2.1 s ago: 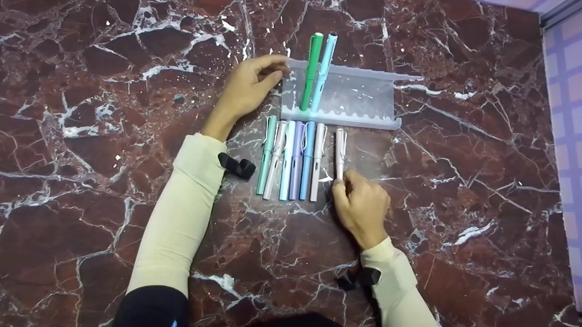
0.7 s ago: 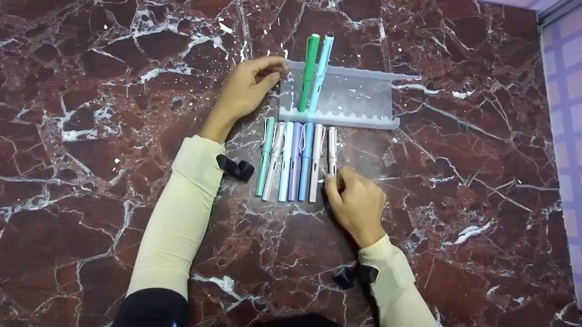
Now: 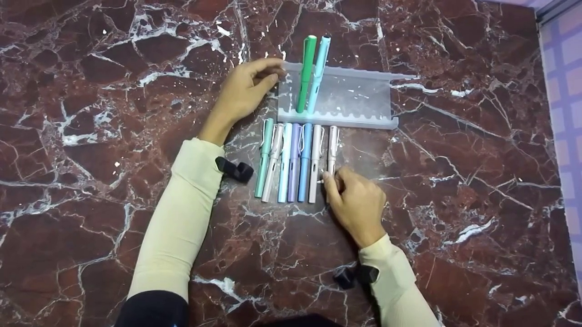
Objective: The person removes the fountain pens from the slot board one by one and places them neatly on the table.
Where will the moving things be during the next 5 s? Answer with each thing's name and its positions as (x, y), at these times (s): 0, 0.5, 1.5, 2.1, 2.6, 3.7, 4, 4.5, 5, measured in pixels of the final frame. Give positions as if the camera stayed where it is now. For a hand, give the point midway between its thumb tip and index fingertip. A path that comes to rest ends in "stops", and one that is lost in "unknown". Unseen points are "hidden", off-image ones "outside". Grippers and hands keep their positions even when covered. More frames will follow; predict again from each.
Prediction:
right hand: (330, 179) (334, 179) (329, 175) (330, 172) (342, 149) (319, 91) (314, 93) (310, 97) (309, 98)

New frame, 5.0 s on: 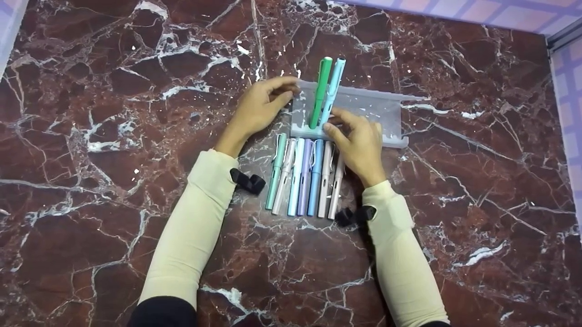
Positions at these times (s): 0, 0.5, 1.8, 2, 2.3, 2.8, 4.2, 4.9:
light blue fountain pen: (332, 94) (335, 95) (390, 103) (400, 113) (398, 129) (385, 166) (355, 184) (353, 185)
right hand: (322, 115) (322, 119) (361, 117) (369, 125) (375, 144) (372, 182) (355, 196) (351, 192)

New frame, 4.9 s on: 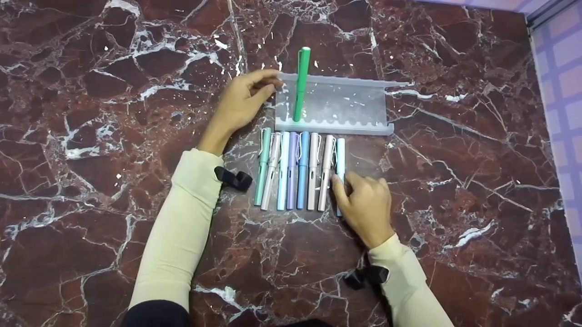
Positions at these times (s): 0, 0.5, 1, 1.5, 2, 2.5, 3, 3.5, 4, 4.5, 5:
bright green fountain pen: (301, 84) (301, 84) (301, 84) (301, 84) (301, 84) (301, 84) (301, 84) (301, 84) (301, 84) (301, 85) (313, 80)
right hand: (339, 183) (340, 181) (339, 180) (338, 178) (351, 167) (361, 155) (351, 121) (311, 105) (294, 109) (290, 111) (299, 101)

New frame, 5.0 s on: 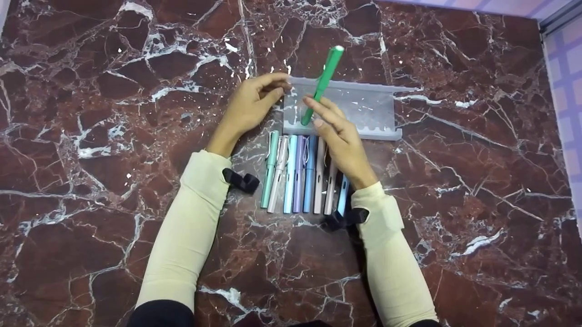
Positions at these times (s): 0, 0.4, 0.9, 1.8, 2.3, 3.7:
bright green fountain pen: (322, 84) (330, 83) (372, 101) (382, 163) (385, 182) (363, 185)
right hand: (308, 105) (320, 101) (359, 118) (377, 169) (377, 186) (349, 191)

